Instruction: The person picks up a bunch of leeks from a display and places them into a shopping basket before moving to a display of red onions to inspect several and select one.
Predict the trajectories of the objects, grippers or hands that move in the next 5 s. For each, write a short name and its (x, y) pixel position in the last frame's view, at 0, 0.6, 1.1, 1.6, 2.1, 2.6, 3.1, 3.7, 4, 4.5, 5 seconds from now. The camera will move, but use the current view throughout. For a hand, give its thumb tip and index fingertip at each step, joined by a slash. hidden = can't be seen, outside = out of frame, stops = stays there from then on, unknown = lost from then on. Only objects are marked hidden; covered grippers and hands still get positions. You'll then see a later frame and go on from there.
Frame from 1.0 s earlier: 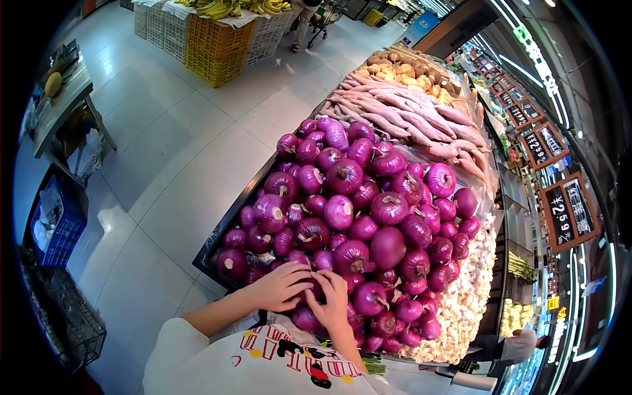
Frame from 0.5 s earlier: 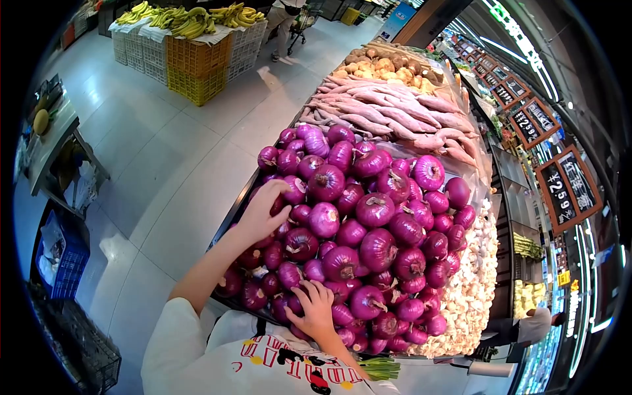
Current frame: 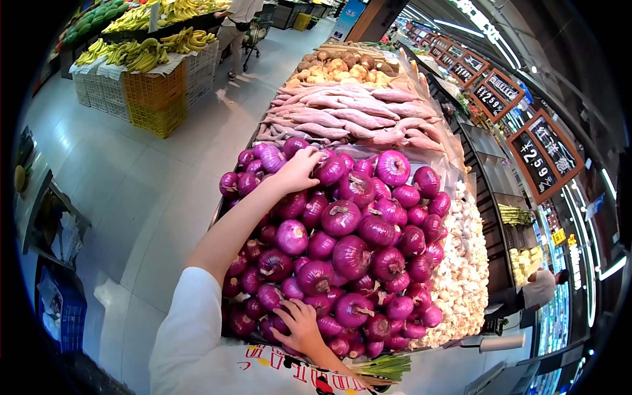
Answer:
large red onion: (330, 169) (339, 153) (334, 259) (340, 311) (348, 313) (353, 321) (345, 313) (345, 316) (348, 316) (352, 324) (350, 328)
left hand: (317, 180)/(325, 156) (335, 173)/(348, 133) (326, 301)/(327, 211) (340, 351)/(321, 269) (338, 346)/(327, 276) (341, 353)/(326, 297) (334, 346)/(330, 310) (314, 340)/(327, 293) (303, 310)/(345, 302) (307, 310)/(340, 302) (296, 310)/(330, 306)
right hand: (275, 328)/(277, 309) (276, 328)/(278, 308) (325, 324)/(356, 306) (345, 351)/(368, 279) (359, 354)/(382, 280) (355, 354)/(370, 284) (347, 346)/(362, 288) (323, 347)/(385, 300) (320, 339)/(389, 307) (323, 348)/(393, 320) (324, 353)/(391, 328)

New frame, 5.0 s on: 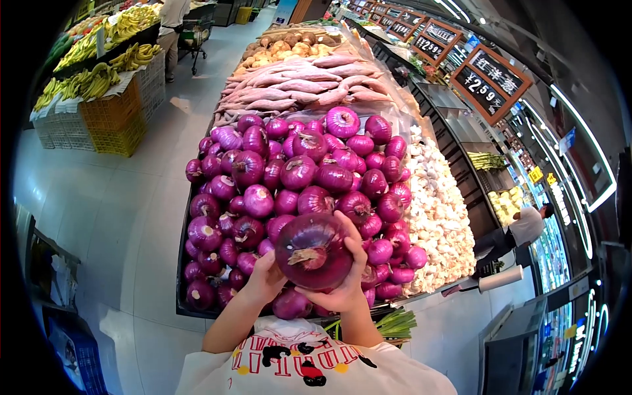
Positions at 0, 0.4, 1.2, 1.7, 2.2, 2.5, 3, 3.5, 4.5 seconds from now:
large red onion: (314, 252) (319, 259) (321, 250) (303, 262) (306, 261) (310, 262) (305, 264) (297, 267) (294, 258)
left hand: (264, 251)/(296, 242) (270, 254)/(302, 248) (311, 274)/(306, 243) (300, 285)/(281, 240) (294, 284)/(286, 235) (301, 288)/(289, 233) (304, 290)/(294, 237) (304, 289)/(282, 243) (286, 274)/(291, 232)
right hand: (297, 287)/(348, 236) (312, 298)/(348, 241) (307, 275)/(343, 223) (303, 287)/(320, 235) (302, 288)/(320, 239) (304, 285)/(324, 241) (304, 287)/(326, 241) (302, 288)/(318, 242) (297, 277)/(312, 241)

